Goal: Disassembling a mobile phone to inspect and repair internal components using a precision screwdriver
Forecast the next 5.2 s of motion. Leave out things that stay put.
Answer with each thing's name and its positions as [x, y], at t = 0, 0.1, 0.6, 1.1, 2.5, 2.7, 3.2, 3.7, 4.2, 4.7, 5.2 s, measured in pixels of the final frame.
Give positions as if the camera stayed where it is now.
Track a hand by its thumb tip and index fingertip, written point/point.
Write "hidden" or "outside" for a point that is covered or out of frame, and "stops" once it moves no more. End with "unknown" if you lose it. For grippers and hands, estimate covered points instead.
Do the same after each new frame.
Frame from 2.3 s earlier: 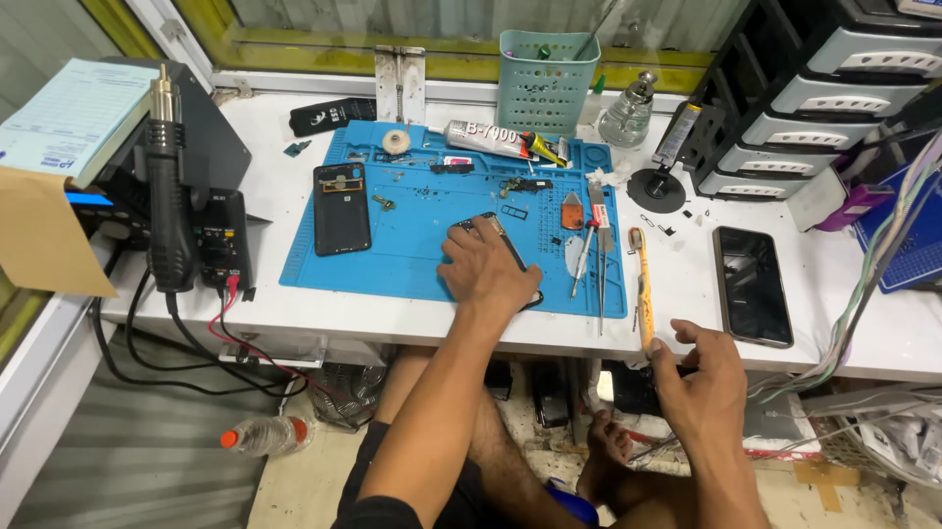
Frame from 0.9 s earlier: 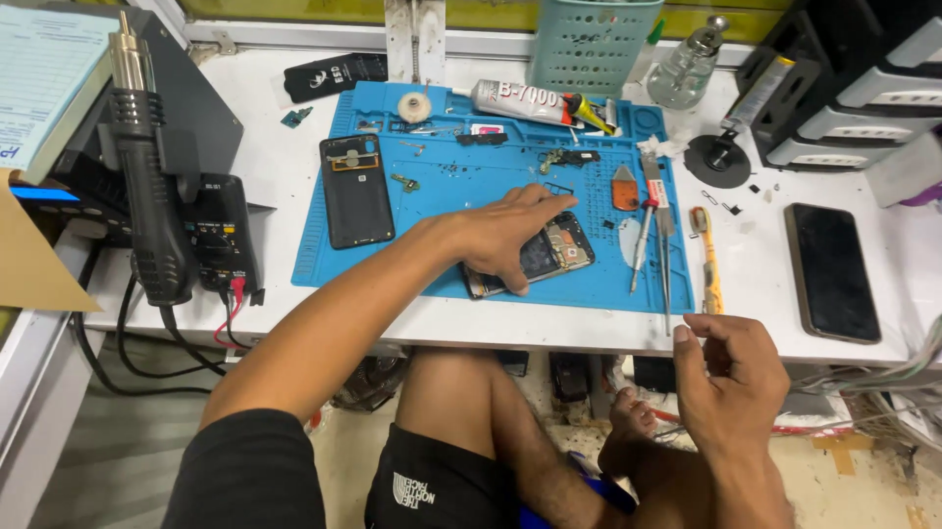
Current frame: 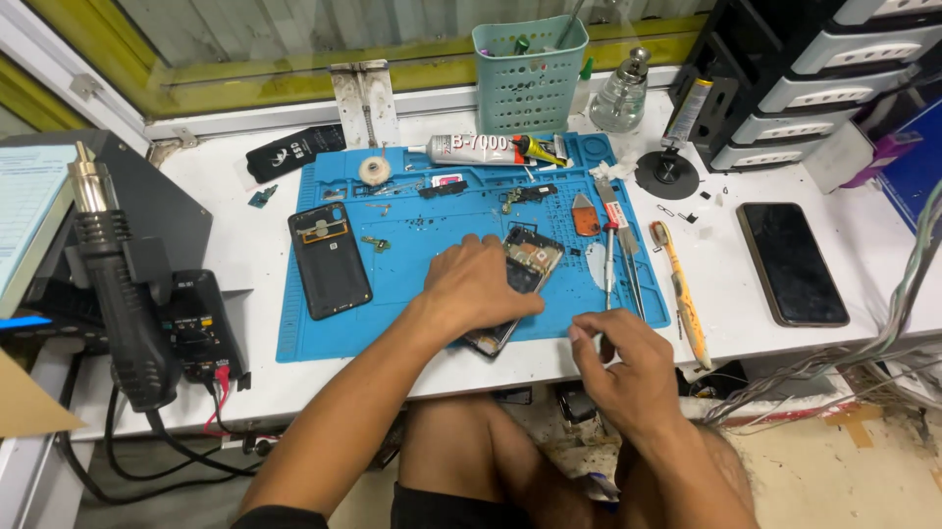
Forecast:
opened phone with exposed battery: [512, 289] [516, 287] [557, 280] [544, 313] [508, 295] stops
small green circuit board: [375, 242] [375, 242] [375, 242] [375, 242] [375, 242] [375, 242] hidden hidden hidden hidden [587, 290]
left hand: [542, 305]/[495, 265] [549, 286]/[494, 261] [521, 271]/[524, 220] [529, 349]/[567, 280] [509, 208]/[488, 214] [514, 199]/[502, 213] [386, 254]/[407, 244] [373, 245]/[383, 249] [571, 273]/[563, 281] [580, 295]/[576, 277] [566, 284]/[568, 278]
right hand: [575, 330]/[573, 327] [553, 345]/[561, 320] [589, 310]/[568, 305] [606, 296]/[583, 296] [678, 301]/[677, 303] [684, 297]/[682, 299] [699, 304]/[700, 307] [656, 310]/[655, 311] [605, 319]/[607, 302] [595, 299]/[595, 285] [597, 292]/[597, 285]

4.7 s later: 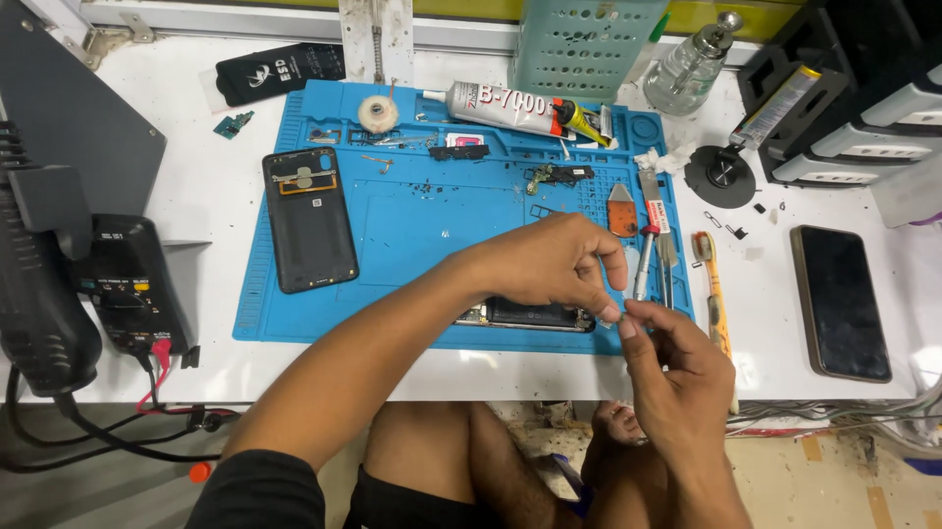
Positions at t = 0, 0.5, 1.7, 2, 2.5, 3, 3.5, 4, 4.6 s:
small green circuit board: hidden [616, 307] [589, 305] stops
left hand: [616, 320]/[612, 296] [599, 303]/[601, 294] [592, 287]/[593, 289] [593, 286]/[595, 287] [590, 288]/[591, 291] [589, 290]/[595, 291] [588, 287]/[595, 289] [581, 280]/[595, 286] [584, 289]/[575, 305]
right hand: [629, 324]/[630, 306] [632, 316]/[631, 305] [600, 327]/[601, 305] [599, 326]/[601, 306] [597, 329]/[596, 312] [603, 331]/[593, 308] [605, 342]/[590, 314] [606, 349]/[594, 312] [600, 348]/[592, 311]

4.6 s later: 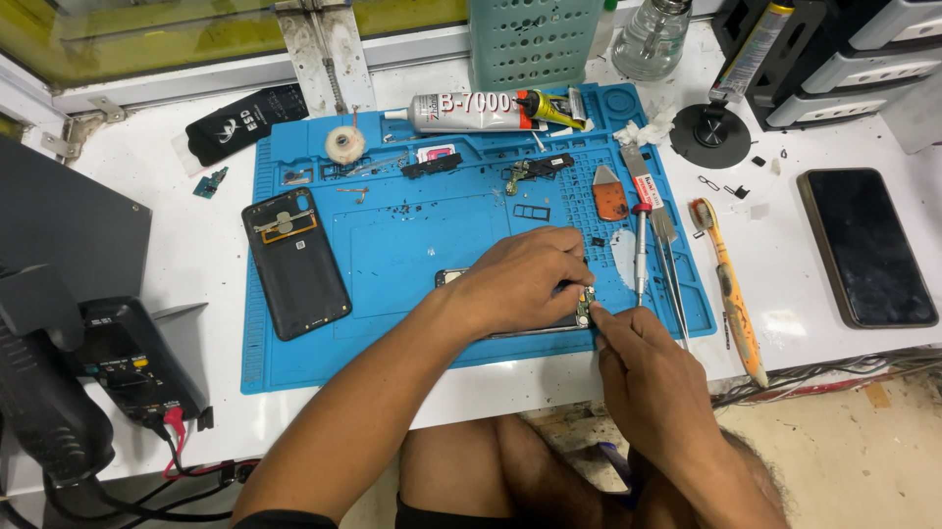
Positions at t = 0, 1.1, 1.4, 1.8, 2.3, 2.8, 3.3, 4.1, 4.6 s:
left hand: [578, 286]/[573, 302] [578, 286]/[589, 290] [572, 305]/[563, 303] [568, 309]/[560, 309] [578, 298]/[579, 279] [579, 287]/[566, 300] [594, 288]/[580, 293] [602, 280]/[585, 285] [604, 282]/[583, 288]
right hand: [607, 343]/[593, 305] [606, 340]/[593, 290] [609, 335]/[591, 300] [607, 316]/[594, 289] [606, 317]/[601, 305] [606, 313]/[599, 312] [607, 312]/[601, 311] [617, 332]/[602, 310] [603, 346]/[593, 324]

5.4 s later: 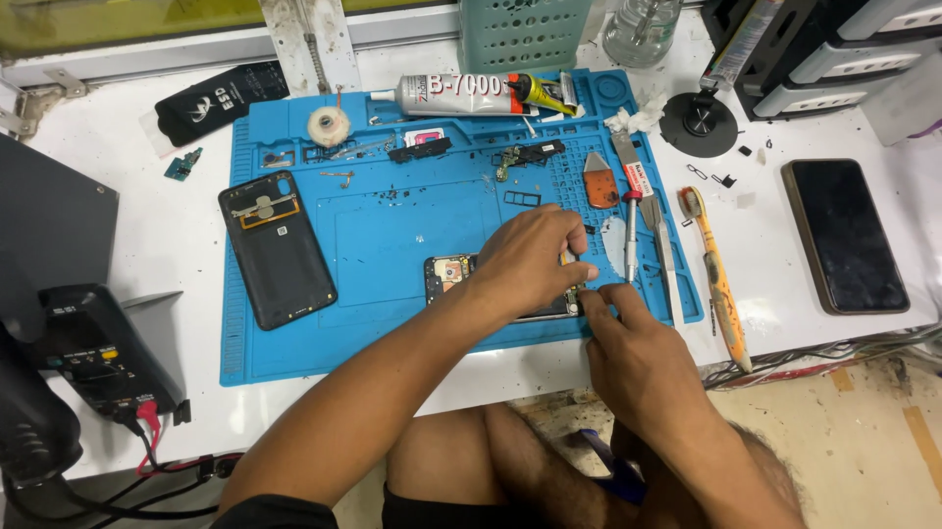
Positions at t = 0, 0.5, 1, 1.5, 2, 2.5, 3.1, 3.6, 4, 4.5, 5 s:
left hand: [594, 273]/[579, 256] [571, 288]/[564, 288] [572, 290]/[571, 279] [576, 292]/[569, 272] [576, 292]/[564, 271] [565, 288]/[562, 276] [553, 285]/[564, 282] [556, 255]/[568, 246] [568, 289]/[573, 278] [572, 288]/[570, 295] [577, 296]/[565, 302]
right hand: [600, 337]/[583, 295] [609, 332]/[586, 294] [606, 327]/[585, 291] [607, 325]/[587, 289] [608, 336]/[579, 298] [600, 343]/[576, 299] [608, 358]/[577, 295] [594, 333]/[583, 297] stops

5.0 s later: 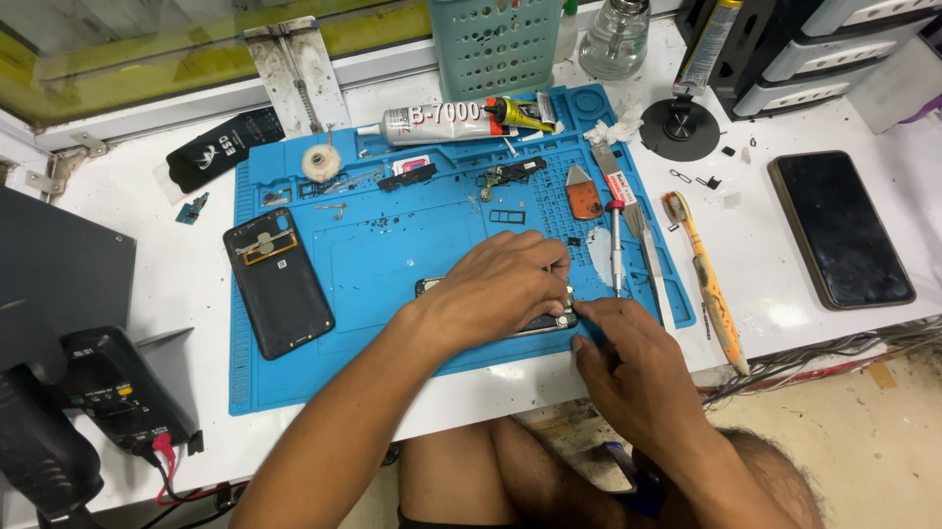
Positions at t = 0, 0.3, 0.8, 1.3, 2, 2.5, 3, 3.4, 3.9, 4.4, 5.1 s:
right hand: [582, 340]/[577, 306] [583, 339]/[578, 307] [585, 340]/[579, 302] [584, 339]/[574, 301] [584, 337]/[575, 300] [584, 336]/[576, 301] [582, 338]/[577, 301] [582, 338]/[579, 301] [588, 331]/[578, 304] [586, 328]/[573, 303] [597, 321]/[572, 307]

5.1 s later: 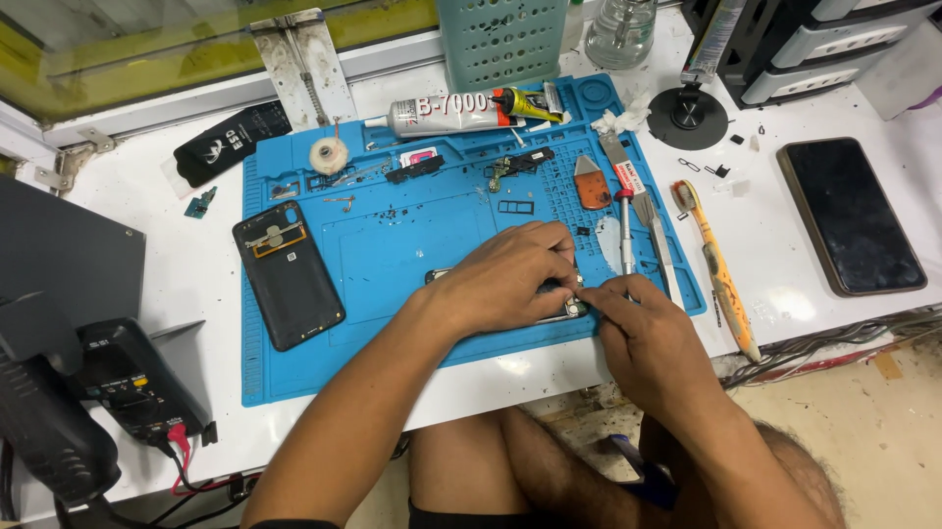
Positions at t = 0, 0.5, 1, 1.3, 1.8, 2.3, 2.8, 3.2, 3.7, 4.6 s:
left hand: [570, 296]/[556, 300] [568, 295]/[564, 300] [565, 303]/[554, 298] [570, 300]/[567, 300] [563, 300]/[559, 305] [556, 304]/[547, 311] [553, 303]/[545, 313] [553, 301]/[551, 309] [556, 301]/[556, 308] [542, 267]/[549, 261]
right hand: [607, 309]/[582, 296] [610, 307]/[585, 294] [607, 307]/[585, 291] [607, 307]/[588, 297] [599, 298]/[586, 290] [595, 291]/[586, 292] stops

